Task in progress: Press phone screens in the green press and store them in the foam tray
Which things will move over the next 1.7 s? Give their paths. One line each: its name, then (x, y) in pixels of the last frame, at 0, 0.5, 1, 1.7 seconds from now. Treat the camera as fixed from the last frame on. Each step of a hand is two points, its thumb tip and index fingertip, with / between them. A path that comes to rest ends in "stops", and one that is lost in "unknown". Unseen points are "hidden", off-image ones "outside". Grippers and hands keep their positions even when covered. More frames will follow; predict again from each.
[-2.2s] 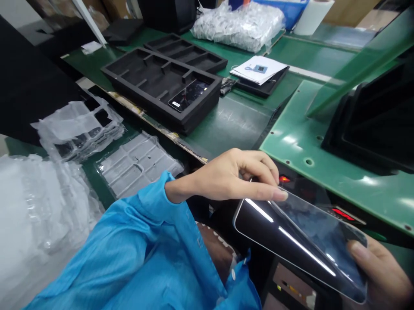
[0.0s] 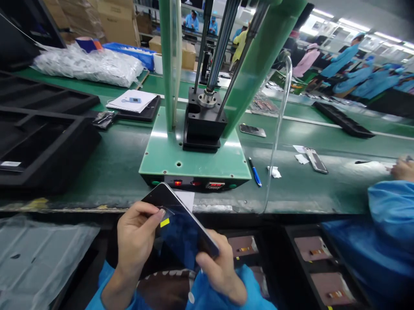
phone screen with yellow tab: (180, 226) (179, 261) (179, 271) (168, 294)
white wiping cloth: (274, 172) (274, 172) (248, 225) (199, 250)
left hand: (163, 210)/(157, 215) (172, 232)/(167, 239) (181, 244)/(176, 248) (173, 269)/(170, 280)
right hand: (199, 265)/(193, 245) (271, 173)/(274, 173) (253, 229)/(250, 224) (200, 254)/(194, 242)

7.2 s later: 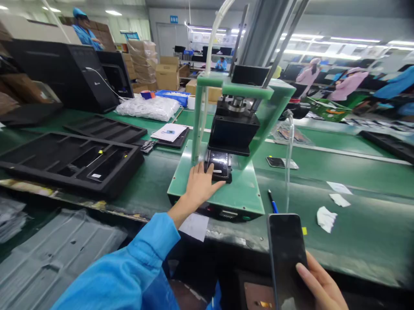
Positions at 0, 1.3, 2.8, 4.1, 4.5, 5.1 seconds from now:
phone screen with yellow tab: (289, 261) (218, 160) hidden hidden hidden hidden
phone screen with yellow tab: (219, 164) hidden (145, 188) (47, 145) hidden hidden
phone screen with yellow tab: (282, 163) (282, 163) hidden hidden hidden (221, 233)
right hand: (296, 263)/(287, 247) (223, 163)/(223, 164) unknown

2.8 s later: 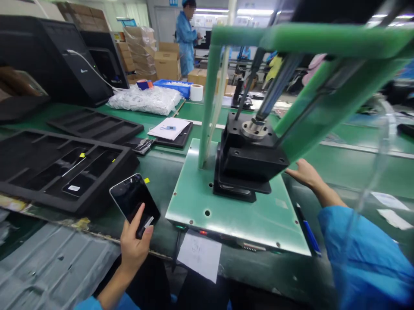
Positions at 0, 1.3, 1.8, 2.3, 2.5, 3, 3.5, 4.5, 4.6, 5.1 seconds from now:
phone screen with yellow tab: (135, 205) outside hidden hidden hidden hidden hidden hidden hidden hidden
phone screen with yellow tab: hidden hidden hidden (242, 283) (214, 271) (226, 273) (225, 276) (236, 275) stops
left hand: (146, 223)/(140, 204) outside unknown

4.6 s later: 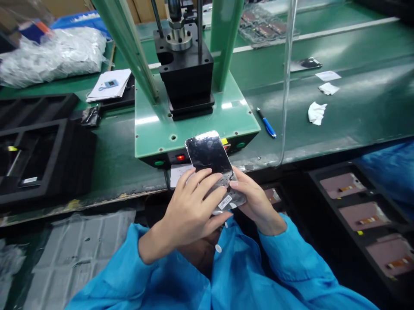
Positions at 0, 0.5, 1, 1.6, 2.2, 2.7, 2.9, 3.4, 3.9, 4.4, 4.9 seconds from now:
phone screen with yellow tab: (215, 171) (215, 173) (218, 172) (217, 166) (214, 164) (212, 162) (213, 162) (218, 159) (227, 168) (240, 178) (253, 172)
left hand: (230, 211)/(226, 191) (214, 183)/(218, 187) (212, 171)/(214, 178) (204, 167)/(208, 173) (202, 166)/(206, 172) (199, 161)/(202, 168) (201, 161)/(205, 169) (206, 156)/(207, 165) (215, 158)/(218, 167) (234, 179)/(240, 183) (259, 208)/(248, 198)
right hand: (228, 181)/(218, 168) (228, 175)/(214, 166) (231, 181)/(218, 167) (229, 191)/(217, 165) (230, 181)/(220, 180) (227, 193)/(217, 178) (231, 176)/(224, 186) (235, 177)/(225, 181) (257, 158)/(227, 176) (268, 162)/(233, 175) (262, 175)/(246, 166)

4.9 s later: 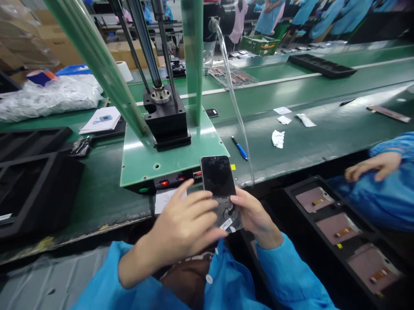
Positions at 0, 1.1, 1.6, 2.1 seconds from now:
phone screen with yellow tab: (221, 195) (238, 190) (241, 193) (234, 187)
left hand: (223, 227)/(217, 219) (176, 162)/(173, 145) stops
right hand: (229, 196)/(218, 189) (241, 196)/(234, 185) (242, 196)/(239, 188) (238, 194)/(235, 184)

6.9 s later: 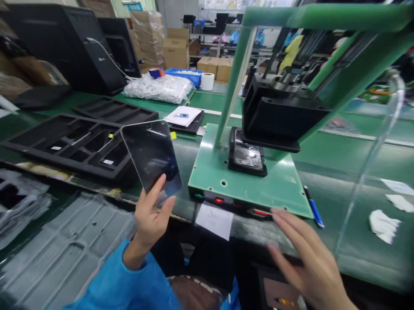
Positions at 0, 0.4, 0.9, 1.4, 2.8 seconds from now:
phone screen with yellow tab: (152, 161) (206, 207) (210, 215) (200, 239) (212, 251)
left hand: (176, 196)/(166, 174) (204, 243)/(196, 202) (205, 253)/(208, 226) (202, 206)/(208, 194) (180, 228)/(186, 245)
right hand: (268, 237)/(269, 212) (218, 216)/(206, 205) (216, 215)/(212, 227) (205, 250)/(205, 255) (250, 266)/(245, 271)

